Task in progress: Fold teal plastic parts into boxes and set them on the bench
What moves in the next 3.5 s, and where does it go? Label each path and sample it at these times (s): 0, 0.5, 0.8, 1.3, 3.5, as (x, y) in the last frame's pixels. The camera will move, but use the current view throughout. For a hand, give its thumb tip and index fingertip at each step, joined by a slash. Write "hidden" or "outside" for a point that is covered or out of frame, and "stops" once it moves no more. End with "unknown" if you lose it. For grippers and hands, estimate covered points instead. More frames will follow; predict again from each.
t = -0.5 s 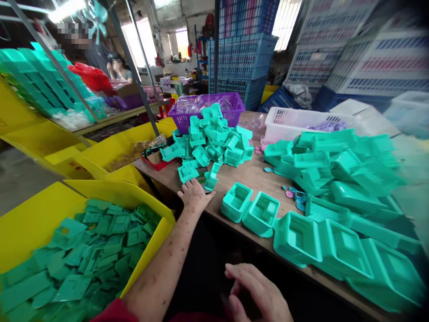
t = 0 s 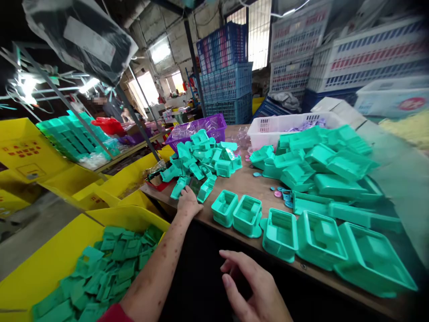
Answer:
black smartphone: (195, 186) (193, 190) (205, 232) (200, 242) (213, 250)
left hand: (202, 200)/(193, 190) (202, 217)/(194, 187) (228, 282)/(209, 216) (210, 252)/(208, 229) unknown
right hand: (227, 275)/(219, 253) (244, 226)/(231, 214) (229, 220)/(210, 218) (233, 236)/(217, 230) (234, 251)/(222, 234)

